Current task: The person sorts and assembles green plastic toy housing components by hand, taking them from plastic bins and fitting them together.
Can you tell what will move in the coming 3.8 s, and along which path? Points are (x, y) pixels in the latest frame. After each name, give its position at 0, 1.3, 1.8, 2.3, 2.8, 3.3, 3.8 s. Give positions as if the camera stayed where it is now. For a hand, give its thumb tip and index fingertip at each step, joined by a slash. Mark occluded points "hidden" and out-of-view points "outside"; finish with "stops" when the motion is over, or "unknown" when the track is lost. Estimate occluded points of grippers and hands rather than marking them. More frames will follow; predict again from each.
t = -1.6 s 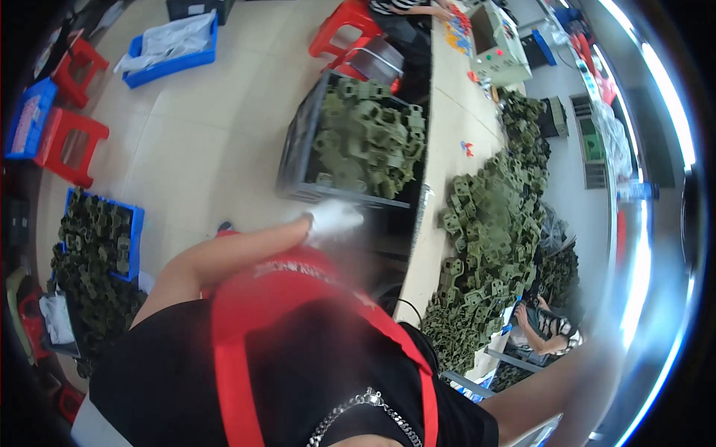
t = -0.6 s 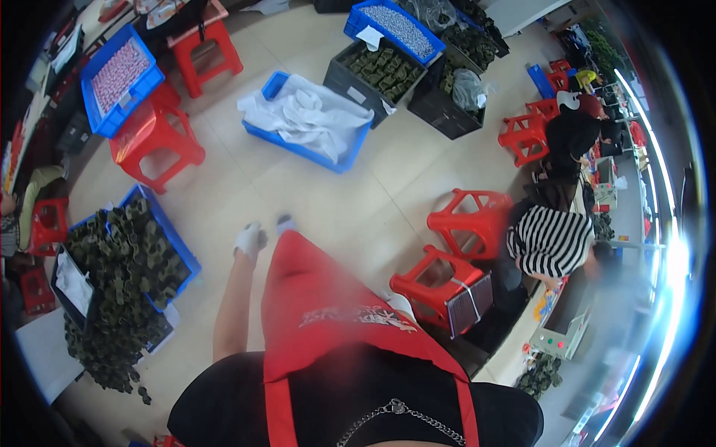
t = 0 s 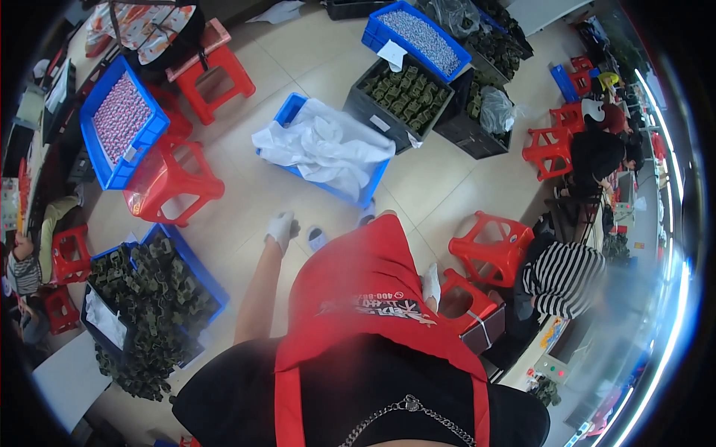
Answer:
left hand: (291, 211)/(292, 215) (353, 126)/(349, 128) (417, 135)/(410, 136) (455, 157)/(444, 156) (467, 143)/(464, 145) (510, 106)/(509, 108) (508, 108)/(506, 109)
right hand: (436, 267)/(433, 267) (447, 149)/(438, 157) (435, 147)/(433, 150) (491, 120)/(459, 108) (474, 109)/(470, 110) (514, 109)/(503, 118) (514, 114)/(506, 108)

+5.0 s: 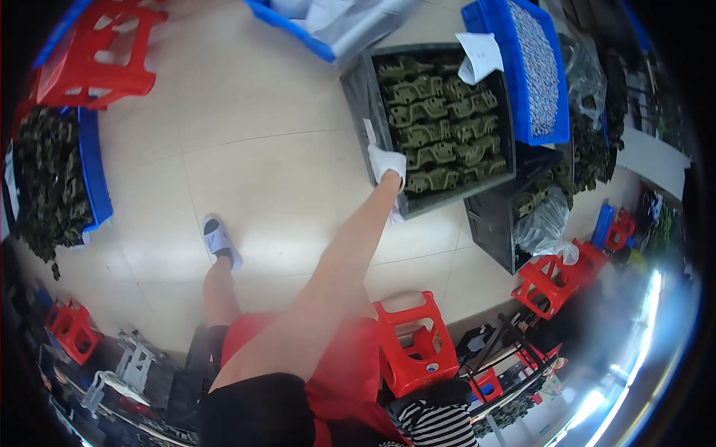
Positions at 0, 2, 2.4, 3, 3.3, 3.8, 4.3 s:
gray crate of stacked green parts with paper label: (436, 127) (85, 200) stops
black crate of green parts with plastic bag: hidden (485, 181) (456, 187) (351, 181) (257, 156) (178, 169) (178, 169)
left hand: (389, 156)/(376, 147) (467, 173)/(452, 174) (432, 186)/(429, 187) (271, 141)/(262, 136) (158, 104)/(155, 107) (151, 288)/(153, 277) outside
right hand: (401, 346)/(401, 346) (292, 364)/(286, 364) (290, 395)/(285, 397) (329, 396)/(329, 396) (325, 397)/(329, 397) (382, 371)/(387, 365) outside

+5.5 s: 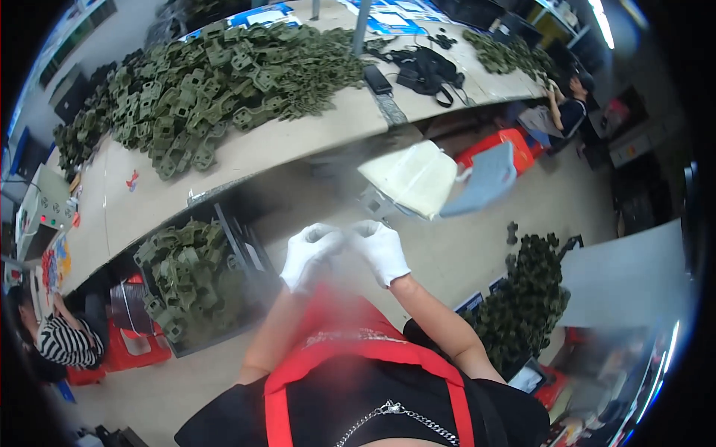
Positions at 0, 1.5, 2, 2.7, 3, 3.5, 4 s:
white fabric glove: hidden (291, 87) (313, 90) (326, 91) (325, 95) (335, 89) (321, 76)
left hand: (337, 238)/(338, 237) (242, 77)/(246, 80) (285, 63)/(279, 69) (322, 84)/(322, 90) (316, 77)/(320, 82) (286, 72)/(292, 74) (312, 69)/(312, 73)
right hand: (346, 238)/(345, 234) (326, 85)/(310, 84) (326, 98)/(321, 94) (330, 89)/(331, 86) (332, 93)/(329, 97) (332, 81)/(327, 87) (327, 71)/(325, 76)

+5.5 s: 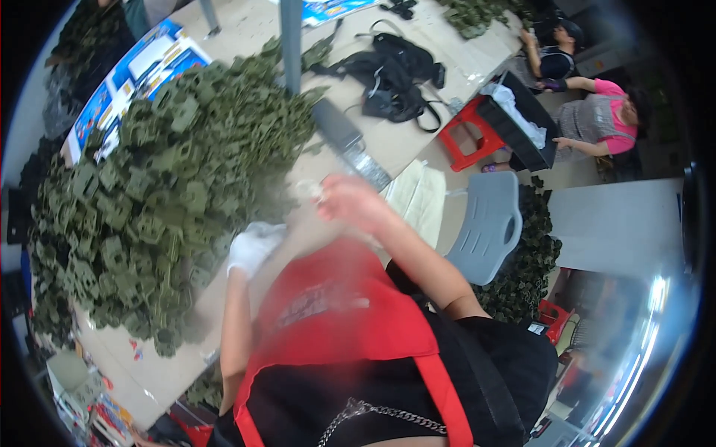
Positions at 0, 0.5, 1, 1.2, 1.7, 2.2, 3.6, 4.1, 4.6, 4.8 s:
white fabric glove: (264, 235) (257, 246) (248, 263) (248, 267) (249, 269) (247, 268) (247, 268) (261, 262) stops
left hand: (275, 232)/(275, 232) (289, 216)/(288, 209) (280, 223)/(271, 215) (292, 222)/(280, 217) (296, 230)/(293, 232) (306, 241)/(300, 244) (249, 214)/(232, 211) (230, 270)/(225, 262) (299, 287)/(293, 279) (278, 285)/(268, 278)
right hand: (327, 191)/(322, 190) (307, 208)/(302, 203) (300, 210)/(294, 207) (300, 214)/(293, 212) (301, 217)/(296, 211) (295, 220)/(292, 205) (268, 285)/(250, 282) (294, 202)/(284, 200) (294, 219)/(286, 222) (304, 250)/(297, 243)

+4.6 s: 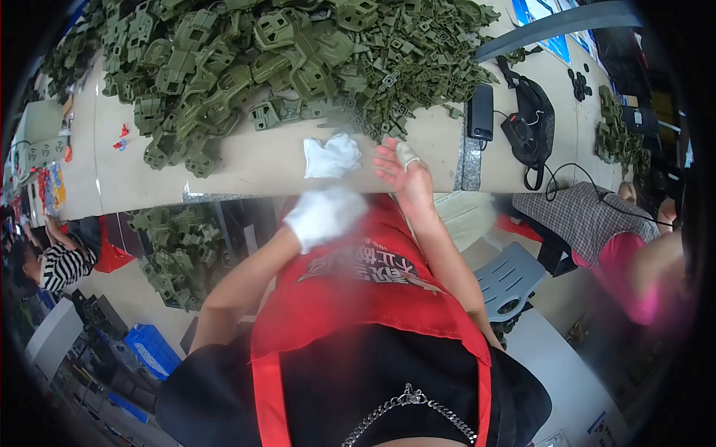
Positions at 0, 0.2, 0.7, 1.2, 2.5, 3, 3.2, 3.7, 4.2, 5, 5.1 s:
white fabric glove: (332, 156) (332, 156) (353, 163) (402, 166) (391, 163) (412, 164) (423, 168) (414, 162) (427, 151) (407, 160) (405, 156)
left hand: (351, 208)/(351, 196) (320, 186)/(317, 173) (329, 163)/(332, 158) (388, 166)/(393, 145) (400, 156)/(410, 153) (402, 123)/(440, 142) (398, 178)/(418, 165) (407, 145)/(444, 131) (410, 141)/(416, 132) (392, 131)/(410, 131) (396, 138)/(413, 137)
right hand: (400, 149)/(386, 143) (373, 179)/(371, 168) (379, 164)/(371, 156) (428, 155)/(408, 141) (424, 155)/(410, 146) (456, 146)/(437, 134) (465, 135)/(440, 123) (438, 141)/(430, 128) (487, 160)/(490, 148) (422, 152)/(423, 137) (429, 151)/(437, 132)

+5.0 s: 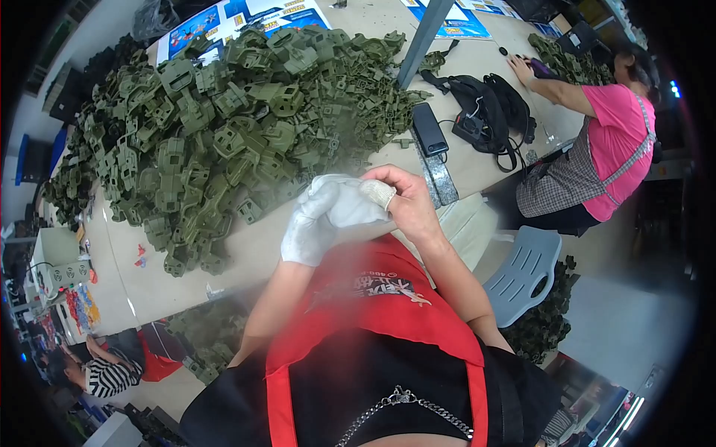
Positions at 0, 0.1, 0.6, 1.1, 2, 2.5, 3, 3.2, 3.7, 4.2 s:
white fabric glove: (354, 202) (348, 200) (353, 173) (366, 189) (371, 165) (416, 173) hidden hidden hidden hidden
left hand: (329, 186)/(347, 179) (332, 189)/(349, 182) (317, 167)/(332, 164) (352, 217)/(359, 209) (391, 187)/(387, 183) (417, 222)/(425, 213) (419, 221)/(423, 213) (412, 209)/(413, 203) (423, 209)/(419, 197) (423, 212)/(421, 202)
right hand: (361, 190)/(359, 179) (366, 187)/(365, 170) (396, 159)/(394, 148) (384, 182)/(381, 175) (382, 195)/(378, 174) (440, 156)/(415, 139) (452, 148)/(438, 134) (454, 133)/(458, 134) (472, 119)/(432, 133) (398, 122)/(399, 116)

